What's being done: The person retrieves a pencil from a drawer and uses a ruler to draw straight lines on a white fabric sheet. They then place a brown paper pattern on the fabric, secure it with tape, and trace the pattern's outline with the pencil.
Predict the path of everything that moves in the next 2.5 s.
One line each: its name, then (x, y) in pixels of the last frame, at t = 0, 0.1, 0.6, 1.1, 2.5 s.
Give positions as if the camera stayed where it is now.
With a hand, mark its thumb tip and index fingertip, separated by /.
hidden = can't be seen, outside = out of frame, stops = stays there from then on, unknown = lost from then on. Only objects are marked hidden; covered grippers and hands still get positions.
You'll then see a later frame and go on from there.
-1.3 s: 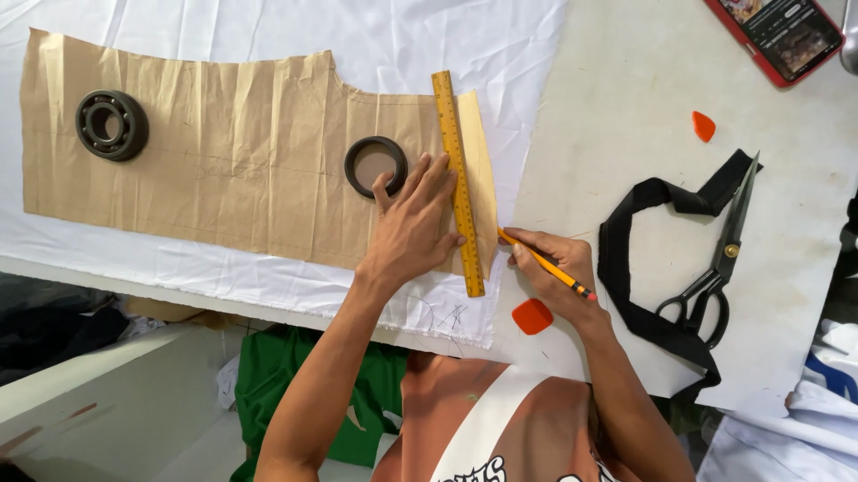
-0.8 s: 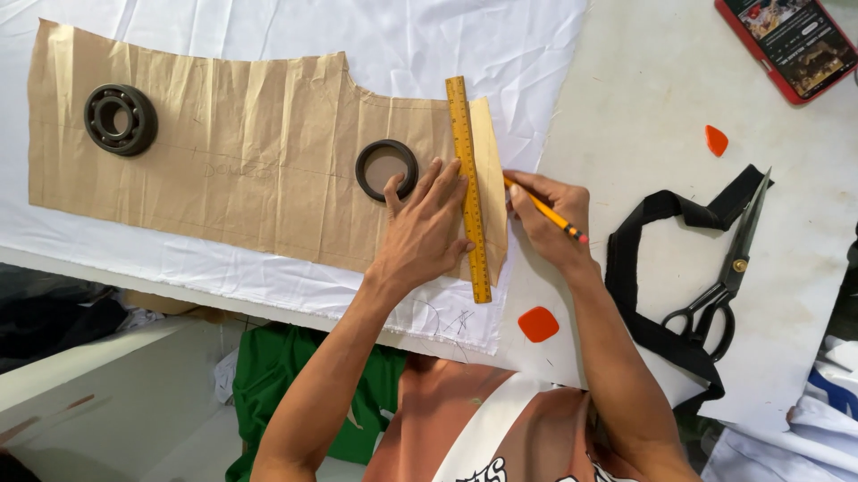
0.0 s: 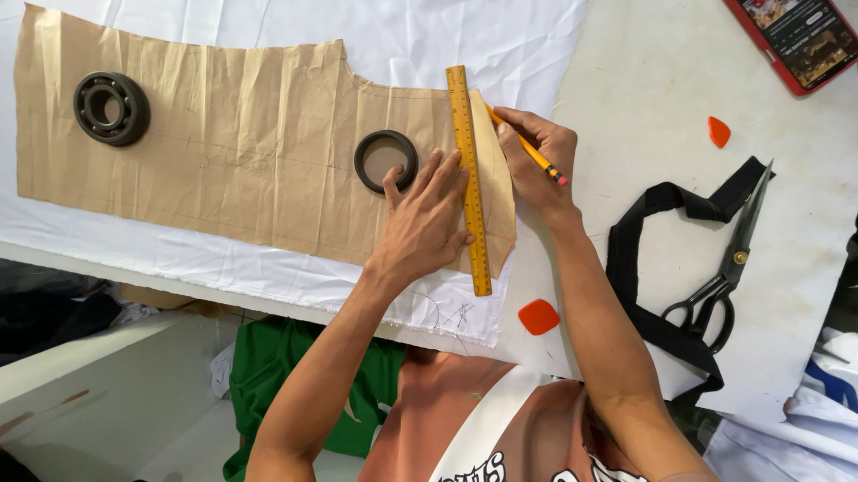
yellow pencil with red eraser: (527, 146) (526, 150) (517, 117) (531, 147) (650, 316)
right hand: (501, 124)/(493, 108) (499, 130)/(491, 114) (498, 101)/(486, 90) (500, 128)/(493, 115) (620, 297)/(609, 273)

